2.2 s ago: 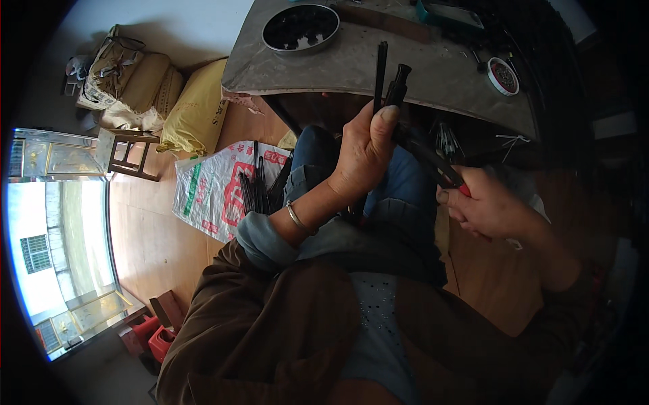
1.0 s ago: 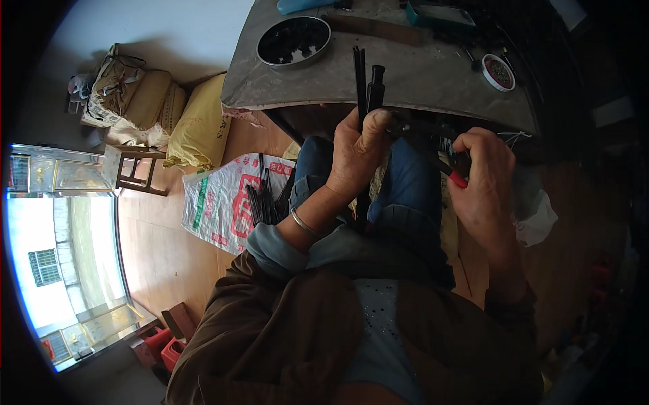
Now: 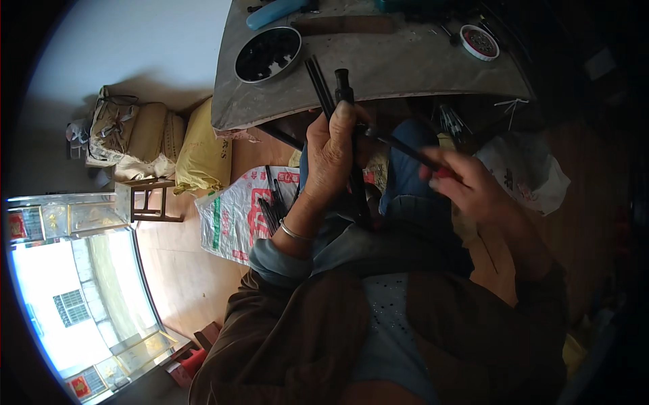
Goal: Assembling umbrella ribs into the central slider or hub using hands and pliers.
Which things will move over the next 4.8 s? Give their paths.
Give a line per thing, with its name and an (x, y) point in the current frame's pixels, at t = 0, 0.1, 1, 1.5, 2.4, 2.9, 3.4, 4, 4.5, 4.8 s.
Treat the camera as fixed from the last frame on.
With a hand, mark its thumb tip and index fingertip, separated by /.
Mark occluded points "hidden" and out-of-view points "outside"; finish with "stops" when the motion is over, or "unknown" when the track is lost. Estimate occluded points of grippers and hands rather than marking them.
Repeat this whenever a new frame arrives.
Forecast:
red-handled pincer pliers: (413, 154) (411, 173) (427, 182) (431, 189) (416, 176) (412, 167) (475, 27) (466, 17) (453, 69) (392, 93)
black umbrella rib bundle with slider: (350, 142) (351, 144) (360, 149) (362, 150) (355, 143) (351, 136) (347, 127) (349, 124) (350, 133) (336, 140)
left hand: (346, 102)/(368, 120) (340, 103)/(368, 122) (351, 115)/(378, 129) (371, 124)/(379, 127) (342, 98)/(381, 127) (334, 92)/(379, 124) (328, 77)/(360, 95) (331, 80)/(361, 97) (339, 91)/(368, 102) (309, 102)/(341, 95)
right hand: (434, 179)/(427, 166) (432, 199)/(425, 196) (446, 205)/(437, 208) (457, 214)/(450, 225) (427, 194)/(410, 197) (412, 192)/(414, 205) (483, 38)/(488, 35) (478, 27)/(484, 25) (440, 42)/(440, 57) (360, 90)/(356, 107)

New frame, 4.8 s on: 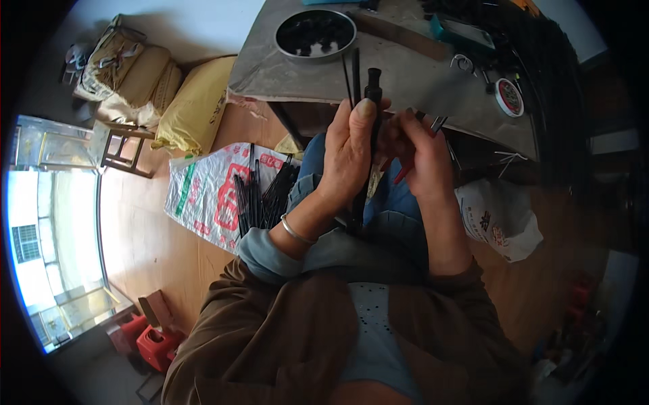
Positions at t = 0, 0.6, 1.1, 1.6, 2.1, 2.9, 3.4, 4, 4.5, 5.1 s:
red-handled pincer pliers: (434, 122) (419, 114) (420, 115) (422, 115) (420, 137) (438, 205) (452, 196) (430, 127) (443, 82) (448, 89)
black umbrella rib bundle with slider: (367, 147) (363, 149) (366, 149) (367, 149) (353, 153) (375, 157) (373, 156) (370, 146) (241, 69) (434, 164)
right hand: (406, 108)/(394, 122) (393, 110)/(384, 118) (393, 112)/(385, 123) (394, 112)/(384, 121) (410, 145)/(401, 136) (426, 218)/(416, 222) (441, 205)/(431, 199) (426, 142)/(438, 130) (432, 98)/(444, 87) (493, 161)/(477, 168)

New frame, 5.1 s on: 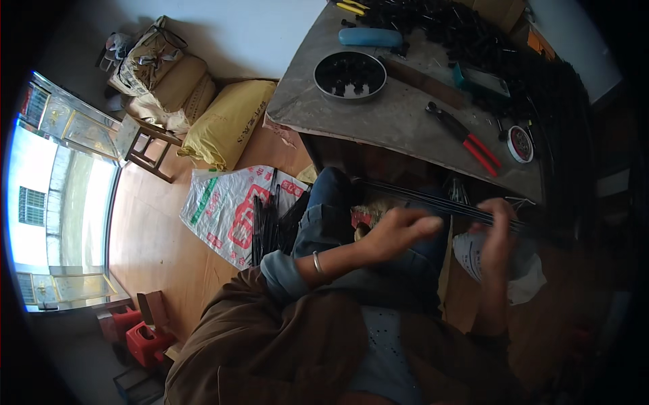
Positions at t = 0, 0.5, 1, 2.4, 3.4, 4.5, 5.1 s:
black umbrella rib bundle with slider: (446, 205) (390, 220) (384, 219) (395, 198) (384, 201) (389, 205) (393, 208)
small black plastic hub cap: hidden hidden hidden hidden (396, 150) (402, 149) (407, 160)
left hand: (437, 221)/(438, 226) (416, 194)/(417, 183) (416, 183)/(409, 196) (379, 74)/(379, 75) (382, 140)/(403, 146) (402, 161)/(406, 144) (405, 167)/(413, 149)
right hand: (500, 203)/(486, 210) (392, 202)/(399, 192) (405, 204)/(408, 201) (402, 184)/(400, 184) (388, 184)/(385, 187) (403, 178)/(396, 182) (398, 184)/(395, 188)

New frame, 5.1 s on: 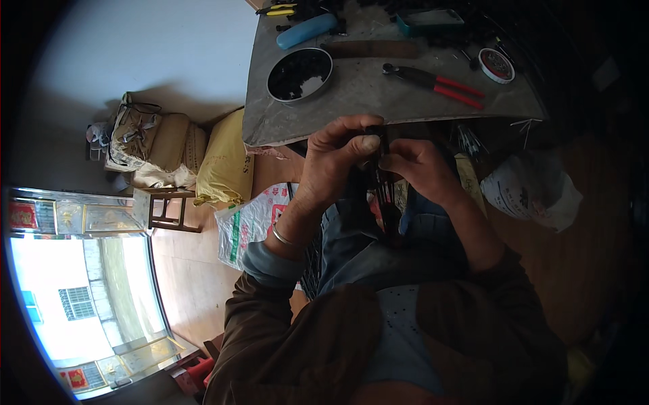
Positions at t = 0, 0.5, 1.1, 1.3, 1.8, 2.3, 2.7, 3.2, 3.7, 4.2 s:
black umbrella rib bundle with slider: (383, 184) (387, 196) (380, 193) (382, 196) (380, 202) (383, 208) (377, 208) (375, 209) (375, 201) (374, 199)
small black plastic hub cap: (374, 134) (375, 146) (372, 128) (368, 135) (357, 147) (358, 156) (356, 157) (362, 158) (366, 160) hidden
left hand: (374, 142)/(376, 121) (371, 150)/(379, 129) (366, 130)/(365, 117) (381, 143)/(368, 126) (368, 159)/(365, 141) (379, 170)/(372, 150) (381, 178)/(380, 159) (383, 179)/(385, 163) (347, 154)/(397, 165) (349, 148)/(383, 167)
right hand: (381, 159)/(382, 164) (377, 171)/(384, 174) (370, 157)/(384, 166) (367, 161)/(381, 169) (377, 164)/(380, 174) (376, 179)/(383, 187) (374, 182)/(383, 189) (380, 185)/(388, 188) (387, 173)/(389, 182) (386, 178)/(386, 176)

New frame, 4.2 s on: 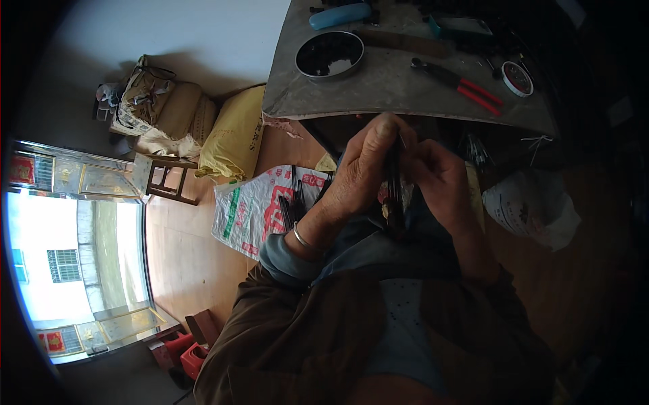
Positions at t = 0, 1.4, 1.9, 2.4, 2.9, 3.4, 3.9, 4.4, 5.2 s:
red-handled pincer pliers: (457, 83) (464, 92) (444, 121) (432, 164) (428, 158) (431, 166) (423, 173) (424, 178) (506, 62)
black umbrella rib bundle with slider: (393, 177) (372, 164) (370, 169) (376, 169) (367, 174) (368, 169) (364, 169) (373, 168) (380, 164)
left hand: (381, 120)/(408, 146) (354, 94)/(400, 124) (349, 94)/(396, 118) (358, 105)/(393, 132) (348, 100)/(386, 128) (350, 93)/(393, 126) (351, 91)/(392, 127) (361, 92)/(401, 124) (347, 95)/(390, 122)
right hand: (406, 161)/(405, 160) (463, 113)/(471, 103) (465, 127)/(468, 117) (440, 187)/(433, 172) (446, 177)/(440, 178) (436, 194)/(428, 189) (431, 189)/(413, 190) (419, 191)/(417, 207) (509, 70)/(514, 69)

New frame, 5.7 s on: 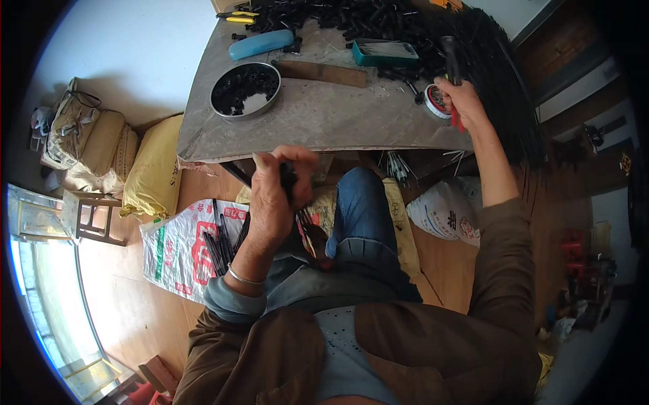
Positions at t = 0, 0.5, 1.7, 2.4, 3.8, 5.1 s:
red-handled pincer pliers: (453, 79) (326, 132) (319, 143) (319, 141) (339, 212) (382, 112)
black umbrella rib bundle with slider: (299, 215) (286, 217) (284, 226) (284, 226) (279, 227) hidden
left hand: (257, 150)/(313, 160) (268, 160)/(287, 138) (262, 162)/(286, 139) (264, 162)/(289, 141) (258, 153)/(305, 181) (174, 205)/(171, 202)
right hand: (436, 80)/(441, 92) (304, 136)/(299, 160) (293, 147)/(288, 161) (293, 148)/(291, 164) (333, 228)/(336, 224) (363, 121)/(381, 106)

